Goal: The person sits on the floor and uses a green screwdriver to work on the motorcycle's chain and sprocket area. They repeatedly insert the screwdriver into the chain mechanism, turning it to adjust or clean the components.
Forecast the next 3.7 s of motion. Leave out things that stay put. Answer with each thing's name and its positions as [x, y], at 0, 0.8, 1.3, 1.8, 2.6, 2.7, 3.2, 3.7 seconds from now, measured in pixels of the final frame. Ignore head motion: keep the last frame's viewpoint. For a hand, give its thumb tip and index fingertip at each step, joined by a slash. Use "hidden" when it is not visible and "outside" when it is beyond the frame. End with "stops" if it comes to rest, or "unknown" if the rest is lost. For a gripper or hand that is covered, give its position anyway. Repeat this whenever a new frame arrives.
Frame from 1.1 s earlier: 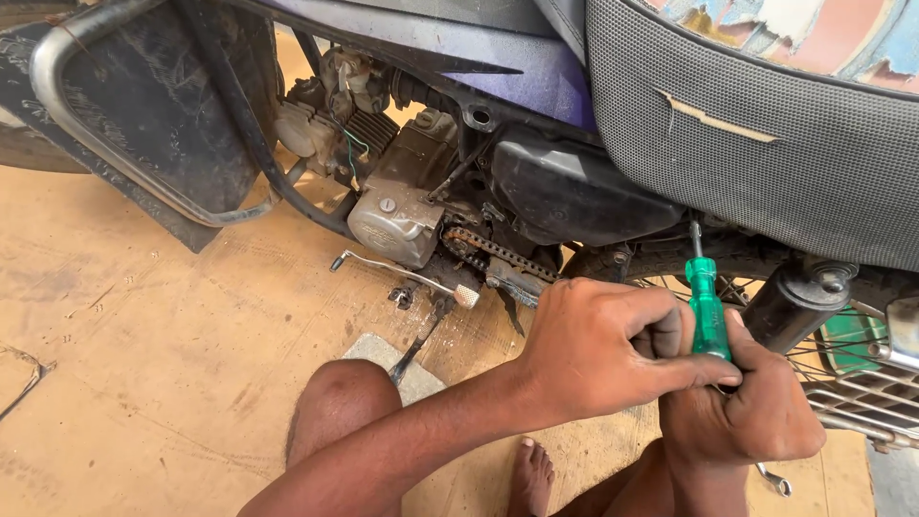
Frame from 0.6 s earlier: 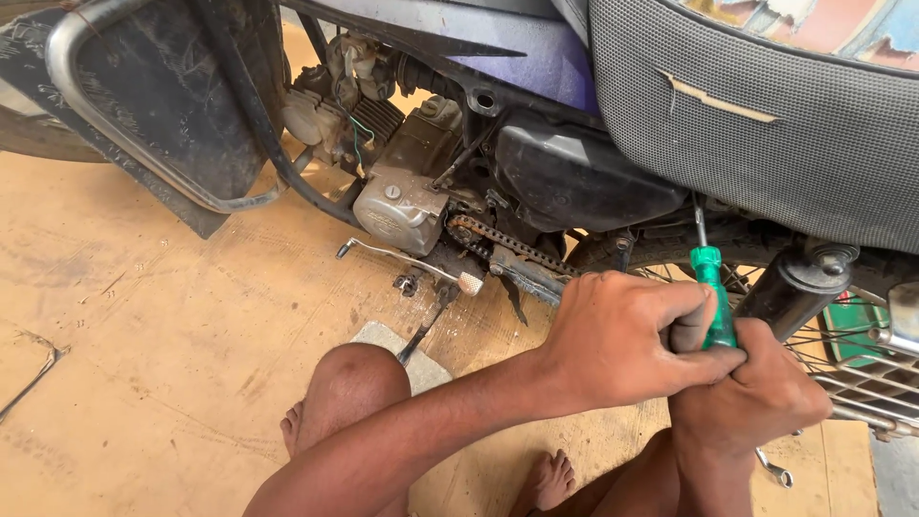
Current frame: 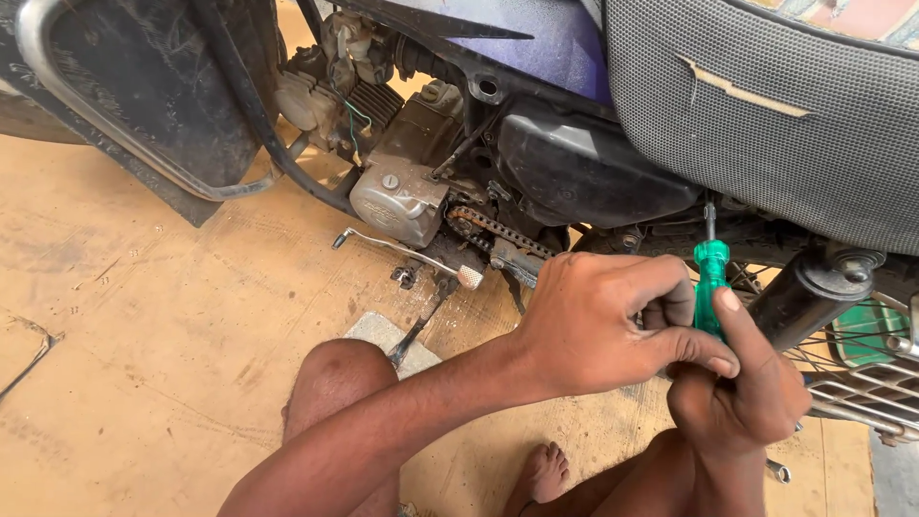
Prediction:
green-handled screwdriver: [711, 273] [727, 280] [718, 284] [711, 279] [716, 275] [717, 276] [727, 269] [755, 284]
left hand: [731, 367]/[662, 329] [738, 372]/[682, 348] [719, 380]/[680, 353] [711, 374]/[659, 347] [721, 364]/[675, 352] [723, 365]/[676, 351] [749, 363]/[692, 355] [677, 276]/[651, 243]
right hand: [714, 322]/[730, 296] [715, 305]/[765, 337] [696, 308]/[751, 332] [689, 314]/[732, 302] [698, 303]/[751, 302] [689, 315]/[739, 293] [712, 292]/[762, 290] [741, 290]/[780, 289]

